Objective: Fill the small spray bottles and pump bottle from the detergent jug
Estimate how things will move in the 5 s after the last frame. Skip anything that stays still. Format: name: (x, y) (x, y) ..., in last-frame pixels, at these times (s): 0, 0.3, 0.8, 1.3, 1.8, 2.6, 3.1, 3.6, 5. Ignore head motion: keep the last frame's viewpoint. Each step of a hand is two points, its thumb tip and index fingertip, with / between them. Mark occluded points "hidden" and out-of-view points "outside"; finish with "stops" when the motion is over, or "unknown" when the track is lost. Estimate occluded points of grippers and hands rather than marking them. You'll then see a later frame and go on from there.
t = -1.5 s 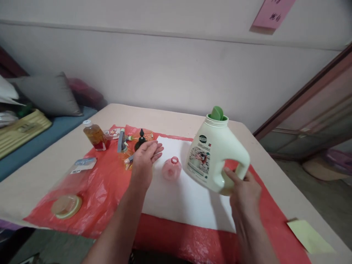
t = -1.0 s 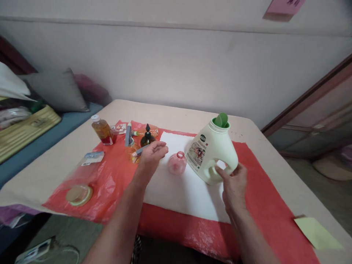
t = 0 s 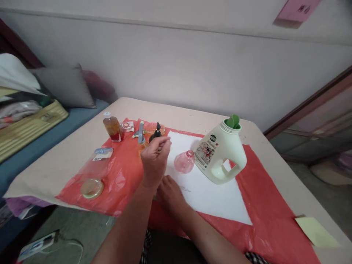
pink spray bottle body: (184, 162) (184, 162) (190, 162) (206, 176) (216, 185) (220, 187) (219, 186) (221, 189) hidden
gray spray head with green trigger: (202, 175) (256, 159) (198, 145) (233, 166) (248, 174) (251, 175) (252, 176) (254, 176) (237, 159)
left hand: (168, 142)/(170, 139) (181, 152)/(180, 147) (190, 167)/(187, 154) (211, 184)/(205, 162) (220, 199)/(218, 167) (223, 202)/(220, 170) (220, 199)/(221, 172) (225, 205)/(224, 171) unknown
right hand: (159, 189)/(156, 187) (238, 161)/(238, 150) (195, 145)/(193, 141) (223, 169)/(219, 164) (236, 174)/(224, 165) (238, 178)/(229, 168) (239, 178)/(231, 166) (242, 179)/(232, 169) (233, 172)/(230, 166)

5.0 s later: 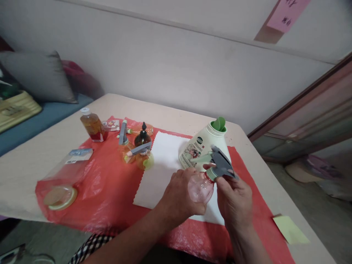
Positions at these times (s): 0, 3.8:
gray spray head with green trigger: (220, 164) (226, 173)
right hand: (216, 177)/(214, 170) (235, 204)/(224, 183)

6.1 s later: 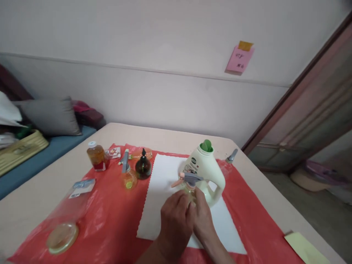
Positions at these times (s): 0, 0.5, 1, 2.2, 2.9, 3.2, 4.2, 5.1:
pale green detergent jug: (205, 169) (205, 169) (205, 169) (205, 169) (205, 169) (205, 169) (204, 171) (261, 193)
yellow spray bottle body: (190, 197) (187, 204) (182, 211) (188, 207) (187, 200) (185, 196) (176, 183) (179, 185)
gray spray head with peach trigger: (190, 179) (169, 182) (170, 179) (164, 173) (166, 174) (163, 173) stops
left hand: (188, 201)/(190, 193) (185, 191)/(183, 186) (182, 188)/(182, 183) (169, 175)/(163, 179) (169, 179)/(165, 174) (184, 189)/(177, 179) (180, 189)/(173, 175) (183, 196)/(180, 174)
right hand: (188, 198)/(190, 183) (180, 219)/(185, 185) (176, 224)/(179, 192) (186, 222)/(186, 196) (182, 213)/(186, 194) unknown

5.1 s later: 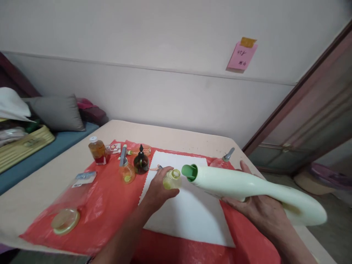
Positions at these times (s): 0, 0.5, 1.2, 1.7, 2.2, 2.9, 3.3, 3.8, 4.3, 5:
pale green detergent jug: (247, 188) (254, 194) (254, 195) (255, 196) (257, 197) stops
yellow spray bottle body: (172, 180) (173, 184) (173, 186) stops
left hand: (176, 190)/(174, 169) (175, 196)/(177, 175) (172, 197)/(176, 177) (173, 199)/(176, 180) stops
right hand: (225, 192)/(242, 162) (226, 199)/(238, 168) (227, 199)/(228, 172) (227, 198)/(223, 174) (228, 196)/(226, 174) (229, 196)/(223, 176) (228, 196)/(230, 172) (232, 195)/(222, 176) stops

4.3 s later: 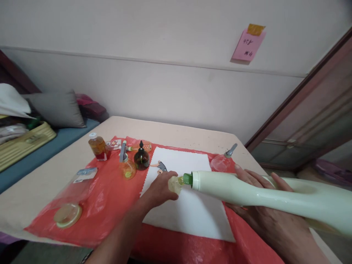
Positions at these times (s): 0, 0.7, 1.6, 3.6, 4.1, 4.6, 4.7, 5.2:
pale green detergent jug: (262, 196) (263, 196) (263, 196) hidden (189, 158) (188, 150) stops
yellow spray bottle body: (175, 184) (176, 184) (176, 184) (171, 183) (155, 168) (145, 159) stops
left hand: (175, 198)/(178, 178) (175, 198)/(178, 178) (175, 197)/(178, 178) (174, 191)/(176, 170) (161, 169)/(156, 155) (151, 159)/(142, 148) (149, 158)/(139, 148) (148, 158)/(139, 147)

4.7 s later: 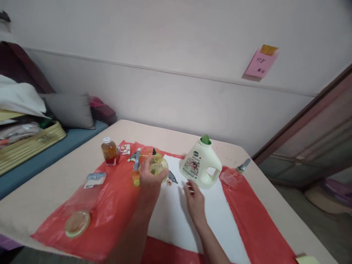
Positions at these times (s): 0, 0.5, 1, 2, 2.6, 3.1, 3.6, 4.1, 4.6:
yellow spray bottle body: (159, 167) (159, 168) (174, 176) (195, 198) (198, 199) (199, 199) (198, 199) (199, 202) (200, 204)
gray spray head with peach trigger: (172, 177) (172, 179) (263, 181) (322, 204) (229, 193) (240, 195) (222, 190) (222, 191) (219, 191)
left hand: (165, 169)/(154, 156) (164, 169)/(154, 156) (179, 182)/(171, 166) (195, 208)/(193, 185) (197, 211)/(199, 187) (200, 210)/(199, 187) (198, 211)/(197, 188) (199, 213)/(200, 190) (201, 216)/(203, 193)
right hand: (187, 185)/(190, 179) (168, 176)/(172, 177) (245, 179)/(255, 176) (274, 203)/(306, 198) (214, 197)/(215, 187) (220, 198)/(228, 188) (209, 196)/(212, 189) (209, 197)/(212, 190) (208, 199)/(209, 191)

